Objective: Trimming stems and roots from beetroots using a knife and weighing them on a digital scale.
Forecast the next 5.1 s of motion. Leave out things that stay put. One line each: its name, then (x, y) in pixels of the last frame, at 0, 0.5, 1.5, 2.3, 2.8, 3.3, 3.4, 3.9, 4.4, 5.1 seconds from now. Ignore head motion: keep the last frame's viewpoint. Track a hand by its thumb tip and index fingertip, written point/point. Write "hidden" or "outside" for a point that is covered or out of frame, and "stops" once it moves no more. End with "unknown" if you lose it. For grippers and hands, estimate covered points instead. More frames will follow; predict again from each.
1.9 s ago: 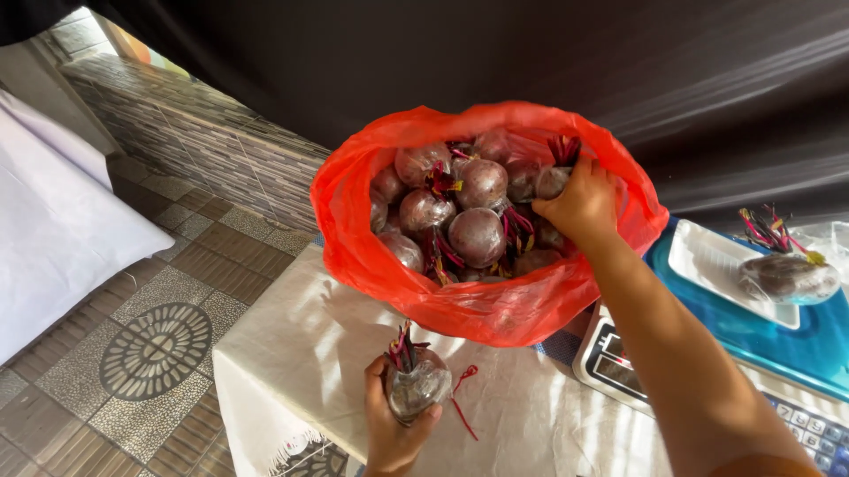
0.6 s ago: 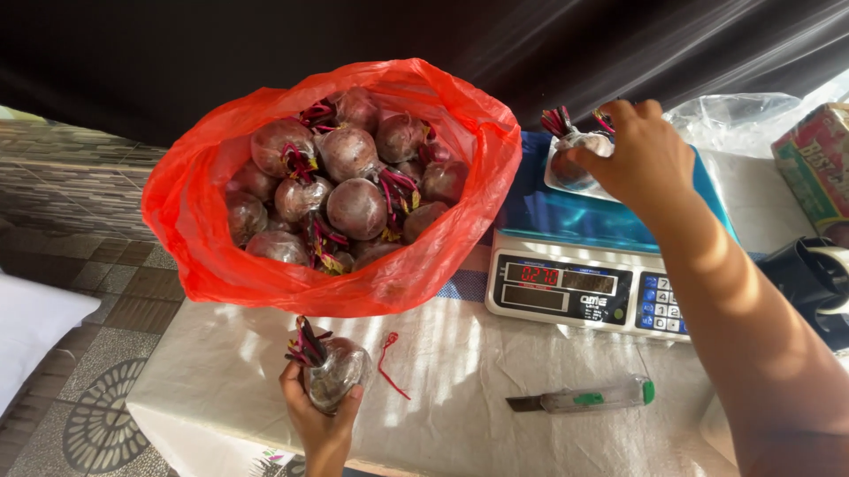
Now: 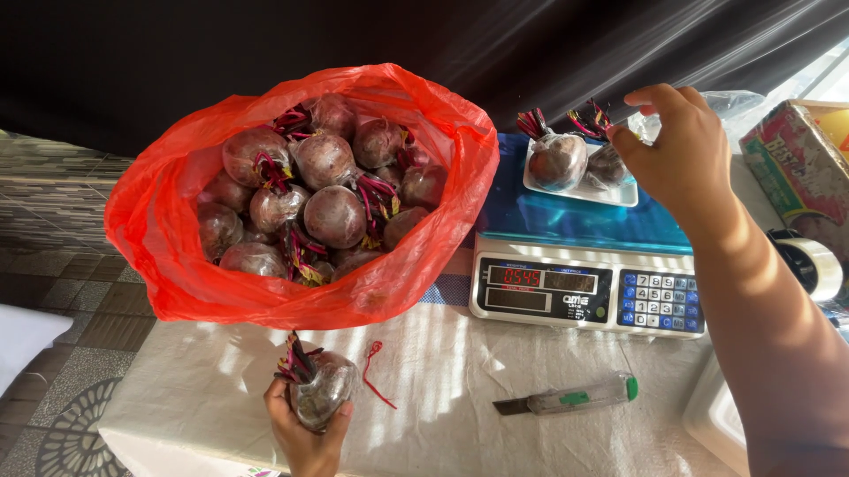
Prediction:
wrapped beetroot with thick red stems: (322, 390) (329, 390) (325, 365) (279, 387) (279, 380) stops
beetroot with long thin stems: (612, 164) (612, 164) hidden (571, 354) (553, 358) (503, 364) (506, 372) (491, 366) (499, 366) (546, 368)
clear plastic wrap: (612, 164) (612, 164) hidden (571, 354) (553, 357) (503, 364) (506, 371) (500, 372) (507, 395) (515, 385)
left hand: (346, 405)/(289, 376) (358, 408)/(297, 375) (338, 389)/(319, 347) (356, 406)/(311, 410) (305, 446)/(255, 437) (462, 379)/(509, 342) (464, 382)/(512, 345) (486, 394)/(461, 337) (486, 365)/(472, 336) (467, 399)/(499, 375)
right hand: (617, 129)/(631, 102) (639, 131)/(663, 91) unknown

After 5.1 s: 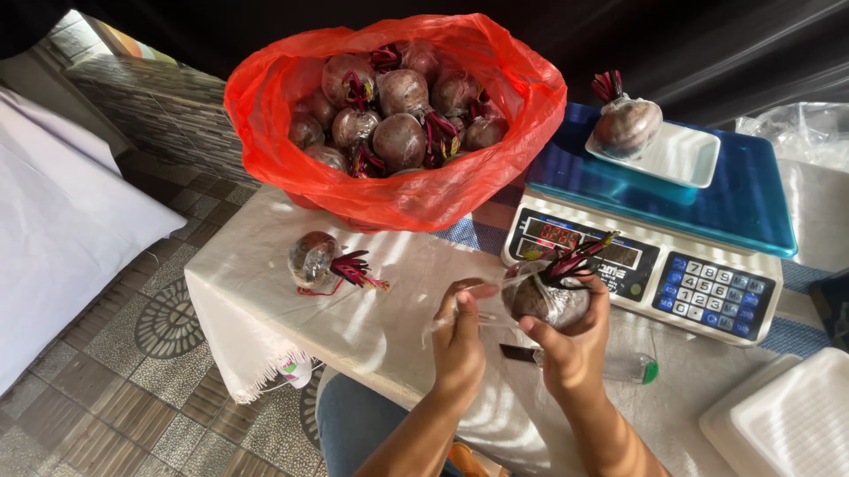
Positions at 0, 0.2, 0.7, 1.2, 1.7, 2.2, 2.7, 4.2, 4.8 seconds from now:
beetroot with long thin stems: (547, 298) (547, 299) (528, 303) (549, 306) (527, 307) (473, 308) (422, 309) (468, 315) (478, 321)
clear and green utility knife: (606, 364) (606, 364) (606, 364) (606, 364) (606, 364) (606, 364) (606, 364) (548, 339) (550, 329)
clear plastic wrap: (511, 302) (527, 293) (517, 305) (515, 310) (546, 299) (487, 316) (505, 321) (455, 276) (455, 276)
left hand: (460, 292)/(499, 291) (447, 289)/(465, 296) (506, 306)/(495, 327) (490, 292)/(489, 315) (480, 323)/(465, 286) (423, 302)/(461, 283) (368, 315)/(426, 286) (430, 311)/(463, 284) (447, 309)/(475, 285)
right hand: (524, 324)/(575, 274) (534, 322)/(577, 275) (529, 320)/(550, 272) (592, 304)/(540, 271) (577, 297)/(530, 265) (515, 326)/(512, 289) (526, 305)/(524, 288) (531, 343)/(515, 327) (520, 328)/(522, 323)

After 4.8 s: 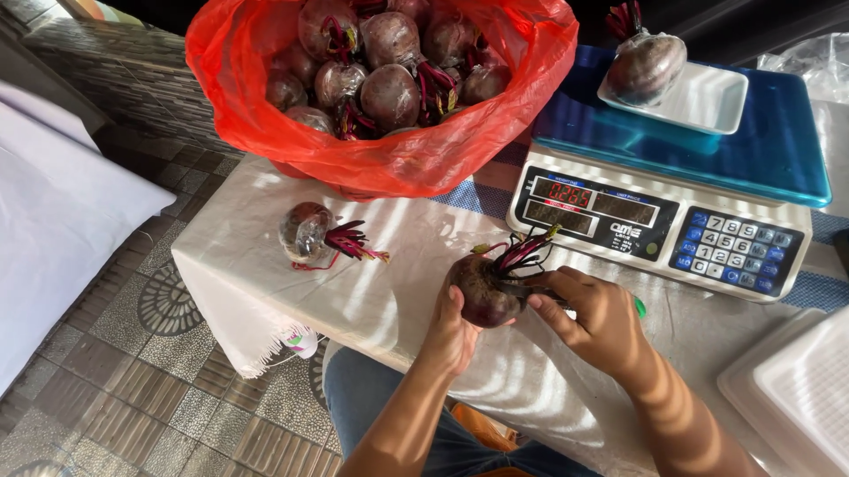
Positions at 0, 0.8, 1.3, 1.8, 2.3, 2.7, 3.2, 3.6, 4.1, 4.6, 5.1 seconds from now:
left hand: (452, 280)/(481, 252) (477, 296)/(479, 256) (488, 308)/(485, 259) (505, 324)/(472, 259) (474, 305)/(494, 263) (445, 284)/(498, 268) (447, 285)/(501, 274) (453, 286)/(501, 275) (453, 284)/(503, 276) (463, 291)/(476, 257) (484, 315)/(466, 256)

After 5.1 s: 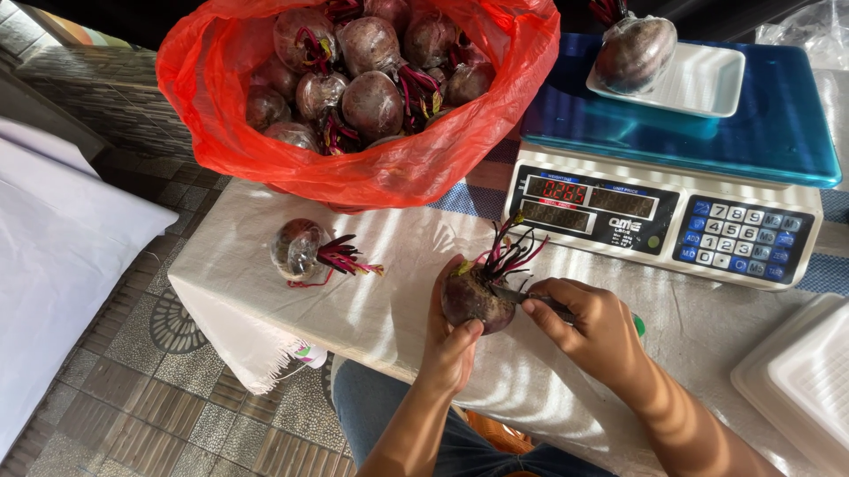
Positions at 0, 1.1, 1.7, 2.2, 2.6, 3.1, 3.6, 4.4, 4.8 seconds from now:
left hand: (479, 321)/(459, 259) (505, 337)/(457, 261) (519, 337)/(462, 269) (522, 334)/(467, 267) (493, 324)/(455, 263) (487, 327)/(468, 267) (501, 333)/(470, 267) (495, 327)/(445, 260) (506, 330)/(437, 262)

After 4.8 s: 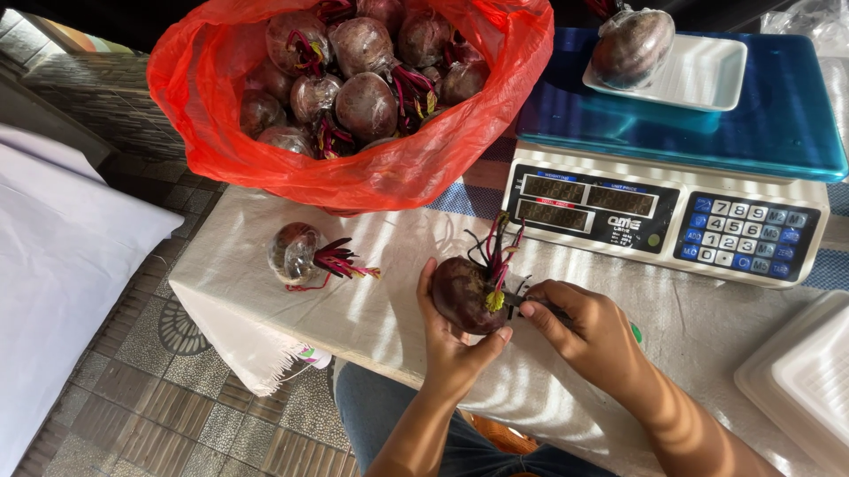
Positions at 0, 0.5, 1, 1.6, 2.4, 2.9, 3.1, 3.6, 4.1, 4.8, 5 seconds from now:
beetroot with long thin stems: (470, 294) (469, 295) (474, 298) (474, 303) (482, 307) (477, 295) (475, 292) (479, 304) (482, 309) (473, 304) (473, 306)
clear and green utility knife: (557, 313) (590, 301) (553, 314) (553, 317) (548, 315) (573, 301) (566, 304) (553, 316) stops
left hand: (507, 330)/(436, 263) (505, 325)/(441, 264) (516, 329)/(441, 266) (512, 330)/(442, 275) (519, 338)/(455, 274) (518, 329)/(447, 266) (469, 316)/(435, 267) (485, 333)/(450, 266) (512, 344)/(449, 279) (505, 330)/(440, 283) (494, 332)/(441, 280)
right hand: (526, 308)/(532, 314) (597, 265)/(569, 267) (528, 308)/(527, 315) (521, 308)/(523, 313) (519, 305)/(522, 303) (544, 299)/(552, 288) (545, 299)/(542, 308) (524, 308)/(531, 320) (523, 308)/(536, 322) (533, 303)/(533, 301) (524, 308)/(530, 312)

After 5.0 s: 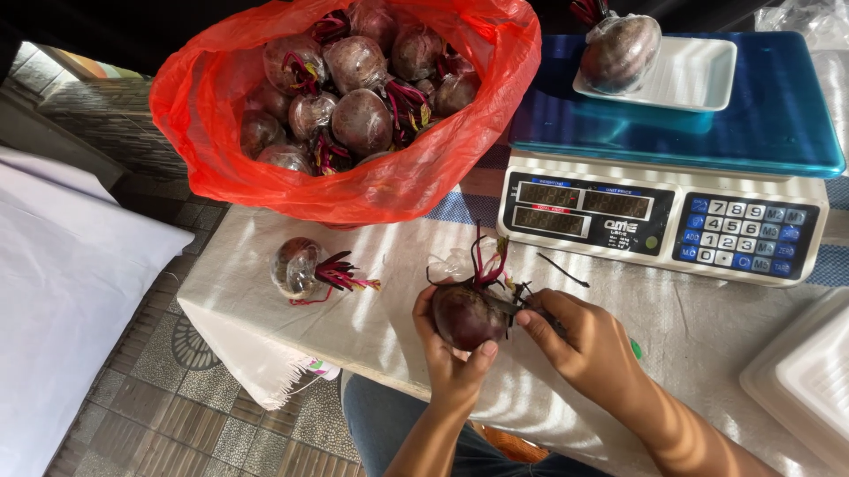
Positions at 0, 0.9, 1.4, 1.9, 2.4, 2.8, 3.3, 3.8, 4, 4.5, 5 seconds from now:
beetroot with long thin stems: (470, 315) (472, 317) (457, 309) (478, 314) (479, 316) (469, 311) (456, 306) (475, 311) (477, 313) (447, 308) (473, 313)
clear and green utility knife: (554, 322) (570, 315) (540, 328) (543, 325) (558, 333) (584, 322) (562, 329) (543, 338) (554, 324) (568, 328) (548, 324)
left hand: (491, 341)/(438, 290) (495, 347)/(440, 289) (470, 335)/(435, 278) (511, 348)/(452, 280) (514, 348)/(454, 284) (501, 340)/(444, 281) (484, 331)/(415, 285) (516, 340)/(441, 283) (515, 337)/(441, 284) (467, 324)/(410, 288) (514, 335)/(440, 290)
right hand: (522, 316)/(529, 319) (521, 313)/(539, 298) (516, 339)/(521, 297) (521, 324)/(512, 283) (521, 325)/(512, 292) (546, 310)/(539, 289) (555, 334)/(543, 314) (518, 348)/(495, 304) (536, 323)/(517, 287) (538, 338)/(522, 308) (536, 325)/(515, 277)

